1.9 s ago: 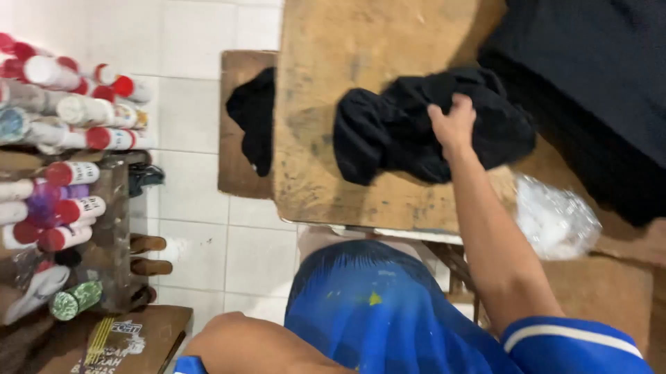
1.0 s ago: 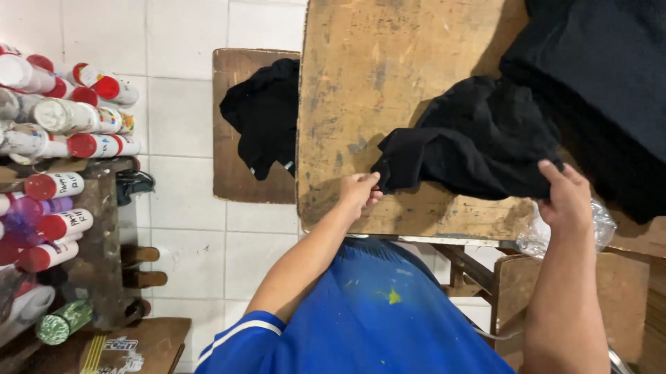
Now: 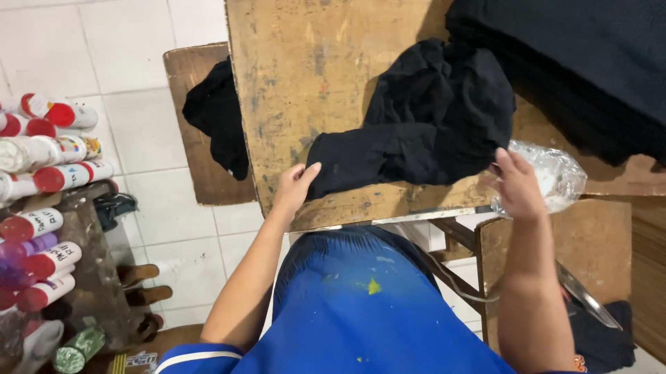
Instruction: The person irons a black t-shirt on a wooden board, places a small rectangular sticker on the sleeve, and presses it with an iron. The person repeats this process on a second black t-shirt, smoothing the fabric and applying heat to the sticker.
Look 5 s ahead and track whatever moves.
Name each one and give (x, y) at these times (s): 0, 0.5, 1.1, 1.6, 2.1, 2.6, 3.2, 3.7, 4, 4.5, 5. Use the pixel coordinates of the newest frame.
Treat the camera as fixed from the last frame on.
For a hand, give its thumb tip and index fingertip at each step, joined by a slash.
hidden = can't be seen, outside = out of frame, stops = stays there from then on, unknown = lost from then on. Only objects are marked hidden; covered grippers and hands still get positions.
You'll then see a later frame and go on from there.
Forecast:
black t-shirt: (432, 123) (456, 122) (403, 108) (400, 109) (464, 53) (421, 108) (423, 117) stops
left hand: (318, 164)/(296, 180) (227, 131)/(235, 119) (246, 146)/(256, 141) (235, 149)/(246, 143) unknown
right hand: (501, 150)/(489, 155) (630, 111)/(644, 102) (423, 108)/(417, 97) (438, 74)/(441, 66) (575, 83)/(589, 78) (455, 124)/(474, 138) (473, 120)/(492, 137) (471, 127)/(473, 126) (453, 144)/(462, 121) (366, 208)/(360, 180) (365, 210)/(353, 187)

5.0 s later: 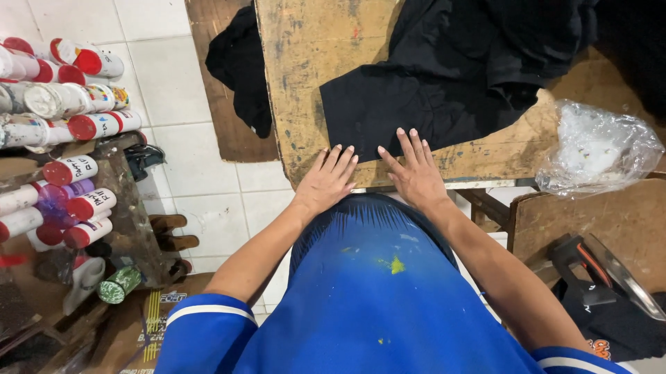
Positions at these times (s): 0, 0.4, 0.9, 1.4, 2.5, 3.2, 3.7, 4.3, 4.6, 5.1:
left hand: (355, 182)/(357, 157) (357, 184)/(358, 154) (349, 172)/(352, 152) (349, 157)/(351, 127) (349, 157)/(349, 126) (349, 157)/(349, 126) (349, 161)/(346, 127) (359, 140)/(353, 113) (351, 133)/(345, 109) (315, 142)/(311, 121)
right hand: (389, 175)/(378, 149) (389, 176)/(377, 149) (384, 171)/(384, 141) (371, 181)/(354, 157) (374, 179)/(361, 161) (378, 182)/(366, 165) (392, 186)/(384, 172) (573, 170)/(580, 167) (559, 167)/(564, 162) (571, 166)/(579, 161)

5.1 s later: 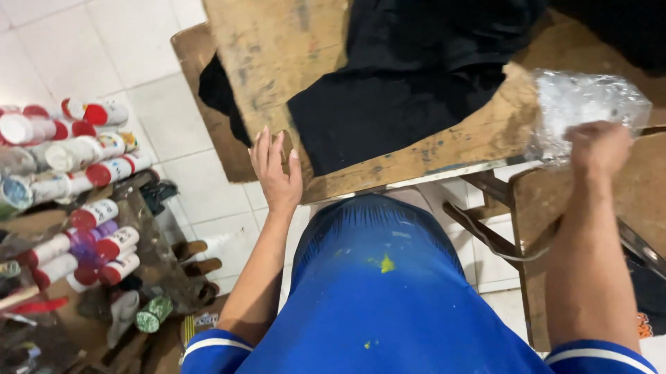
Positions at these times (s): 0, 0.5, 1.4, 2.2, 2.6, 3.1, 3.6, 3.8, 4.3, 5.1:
small rectangular logo sticker: hidden (498, 151) (346, 177) (328, 148) (325, 157) (335, 143) (336, 140) stops
left hand: (291, 155)/(284, 136) (340, 187)/(342, 164) (329, 172)/(332, 168) (320, 133)/(319, 132) (315, 142)/(313, 140) (327, 128)/(322, 128) (326, 127)/(322, 126) (327, 125)/(323, 124) (328, 124)/(323, 124) (332, 120)/(325, 121)
right hand: (569, 133)/(577, 127) (505, 176)/(510, 166) (364, 168)/(355, 174) (338, 167)/(335, 168) (334, 171)/(332, 173) (342, 159)/(340, 163) (344, 155)/(342, 160) stops

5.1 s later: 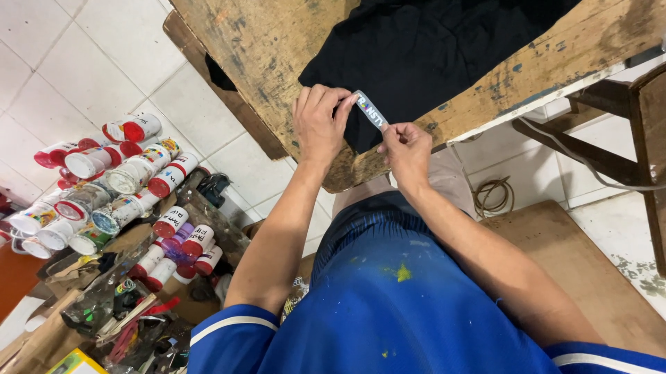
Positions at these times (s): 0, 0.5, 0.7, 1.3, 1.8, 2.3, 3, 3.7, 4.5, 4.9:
clothes iron: outside outside outside outside outside outside outside (491, 261) (369, 234) (373, 238)
left hand: (357, 96)/(349, 98) (357, 95)/(350, 97) (358, 95)/(349, 97) (353, 96)/(354, 94) (372, 116)/(359, 111) (377, 115)/(363, 108) (376, 119)/(362, 114) (378, 117)/(364, 113) (372, 116)/(360, 106) (364, 110)/(359, 108)
right hand: (383, 126)/(381, 134) (382, 126)/(380, 134) (382, 125)/(381, 134) (383, 123)/(383, 134) (385, 127)/(383, 137) (528, 177)/(528, 188) outside (508, 174)/(537, 160) (423, 152)/(452, 141) (422, 152)/(450, 140)

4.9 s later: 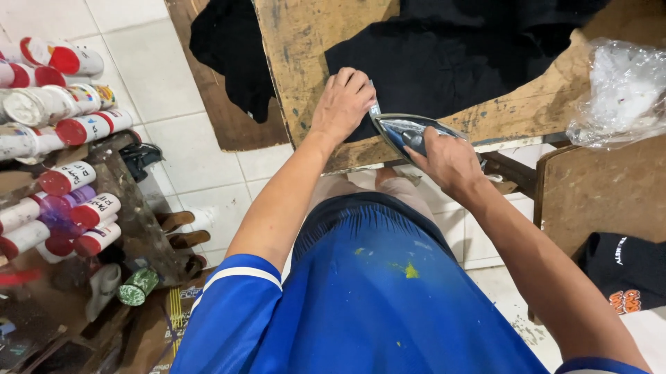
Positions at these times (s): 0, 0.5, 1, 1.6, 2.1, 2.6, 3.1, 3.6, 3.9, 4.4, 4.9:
clothes iron: (421, 141) (420, 138) (405, 133) (395, 115) (390, 113) (391, 118) (405, 139) (426, 158) (529, 194) (458, 178) (425, 153)
left hand: (371, 97)/(368, 94) (365, 94)/(367, 96) (360, 91)/(370, 89) (345, 85)/(358, 68) (333, 107)/(338, 94) (344, 123)/(345, 106) (342, 134)/(341, 115) (339, 135)/(338, 116) (372, 159)/(368, 134) stops
right hand: (406, 149)/(430, 146) (412, 144)/(436, 147) (398, 137)/(423, 138) (390, 122)/(415, 125) (385, 117)/(413, 119) (386, 119)/(413, 118) (399, 142)/(425, 137) (429, 164)/(454, 160) (540, 183)/(552, 204) (440, 172)/(465, 171) (406, 159)/(431, 154)

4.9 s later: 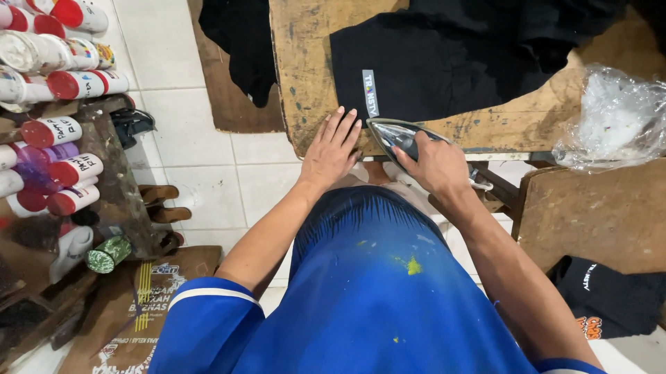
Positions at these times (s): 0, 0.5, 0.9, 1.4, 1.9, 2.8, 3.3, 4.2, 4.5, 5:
clothes iron: (414, 145) (419, 146) (415, 146) (419, 148) (409, 147) (418, 151) (412, 151) (406, 153) (411, 154) (428, 177)
right hand: (395, 152)/(420, 152) (400, 150)/(427, 152) (394, 153)/(421, 154) (401, 151)/(428, 154) (388, 154)/(415, 156) (399, 154)/(425, 159) (395, 154)/(421, 159) (389, 155)/(415, 161) (394, 156)/(419, 163) (425, 175)/(444, 181)

